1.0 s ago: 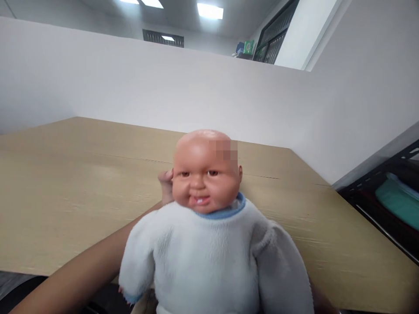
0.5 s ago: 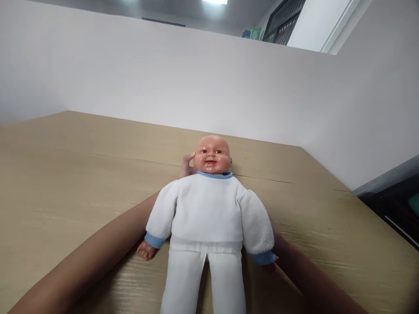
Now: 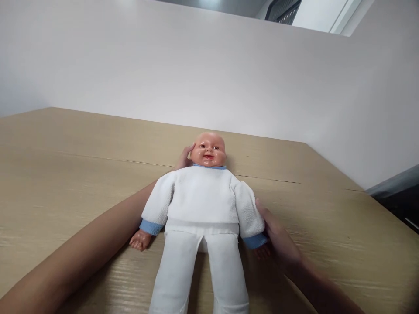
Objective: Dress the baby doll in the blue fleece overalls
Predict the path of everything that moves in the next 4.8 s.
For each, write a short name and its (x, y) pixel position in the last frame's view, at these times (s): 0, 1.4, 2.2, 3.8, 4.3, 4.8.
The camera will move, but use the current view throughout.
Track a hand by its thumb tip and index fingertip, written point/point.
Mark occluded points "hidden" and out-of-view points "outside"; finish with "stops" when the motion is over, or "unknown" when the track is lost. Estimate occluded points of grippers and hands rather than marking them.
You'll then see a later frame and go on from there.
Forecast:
baby doll in white outfit: (203, 216) (202, 202) (201, 196) (200, 190) stops
left hand: (194, 144)/(212, 149) (200, 142)/(210, 149) (204, 142)/(209, 149) outside outside unknown
right hand: (253, 202)/(239, 205) (231, 222)/(246, 190) (232, 211)/(247, 183) unknown

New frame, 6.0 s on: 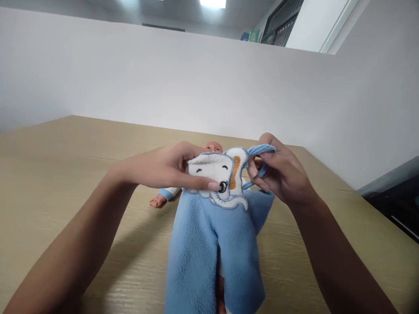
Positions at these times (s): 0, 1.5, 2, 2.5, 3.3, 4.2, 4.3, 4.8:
blue fleece overalls: (218, 222) (218, 241) (225, 229) (229, 217) (208, 285) (199, 266) (198, 274) (197, 283)
left hand: (219, 189)/(218, 181) (186, 234)/(198, 199) (184, 224)/(189, 215) (193, 225)/(196, 215) (186, 272)/(180, 270) (182, 259)/(182, 239) (181, 273)/(184, 254) (180, 273)/(187, 254)
right hand: (257, 152)/(259, 159) (238, 248)/(226, 226) unknown

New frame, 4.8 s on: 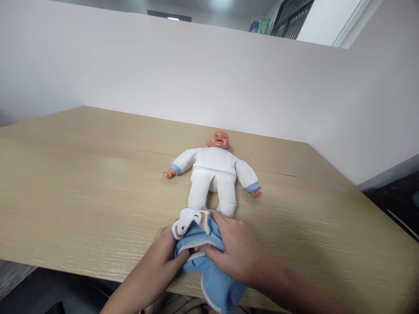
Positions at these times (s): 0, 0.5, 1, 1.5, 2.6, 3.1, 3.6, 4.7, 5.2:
blue fleece overalls: (206, 251) (208, 244) (208, 226) (217, 223) (230, 219) (225, 222) (224, 228) (226, 219) (228, 213)
left hand: (192, 242)/(196, 229) (186, 231)/(185, 217) (184, 208)/(184, 204) (193, 215)/(194, 196) (222, 207)/(223, 201) (222, 214)/(225, 213) (220, 220)/(224, 220) (218, 225)/(230, 217) (215, 228)/(230, 221)
right hand: (206, 245)/(203, 219) (214, 238)/(203, 212) (208, 223)/(210, 211) unknown

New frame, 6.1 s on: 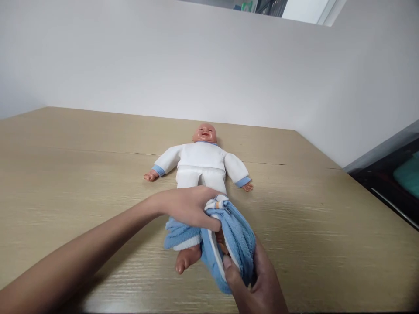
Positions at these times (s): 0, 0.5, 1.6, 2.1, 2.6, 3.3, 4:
blue fleece overalls: (216, 235) (216, 246) (212, 222) (208, 221) (200, 211) (199, 216) (197, 199)
left hand: (218, 229)/(219, 218) (211, 239)/(218, 207) (205, 234)/(216, 209) (193, 234)/(193, 208) (183, 193)/(185, 191) (177, 188)/(186, 191) (188, 160)/(187, 164)
right hand: (225, 253)/(230, 224) (232, 258)/(228, 242) (230, 234)/(233, 213) unknown

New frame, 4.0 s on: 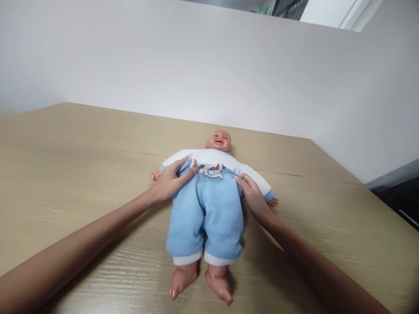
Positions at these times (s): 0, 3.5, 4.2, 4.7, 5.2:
left hand: (200, 166)/(197, 169) (189, 175)/(184, 183) (184, 175)/(183, 173) (184, 165)/(187, 168) (181, 162)/(182, 163)

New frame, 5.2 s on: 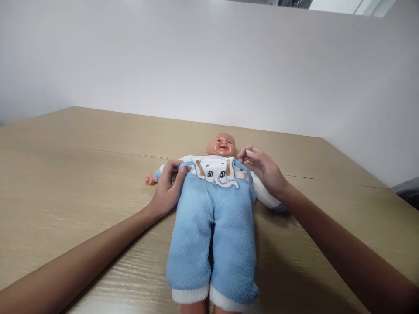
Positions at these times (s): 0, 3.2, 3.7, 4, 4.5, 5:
right hand: (244, 151)/(241, 157) (209, 161)/(210, 159) (211, 161)/(211, 158) (211, 161)/(211, 158) (210, 161)/(213, 158) (221, 165)/(230, 168)

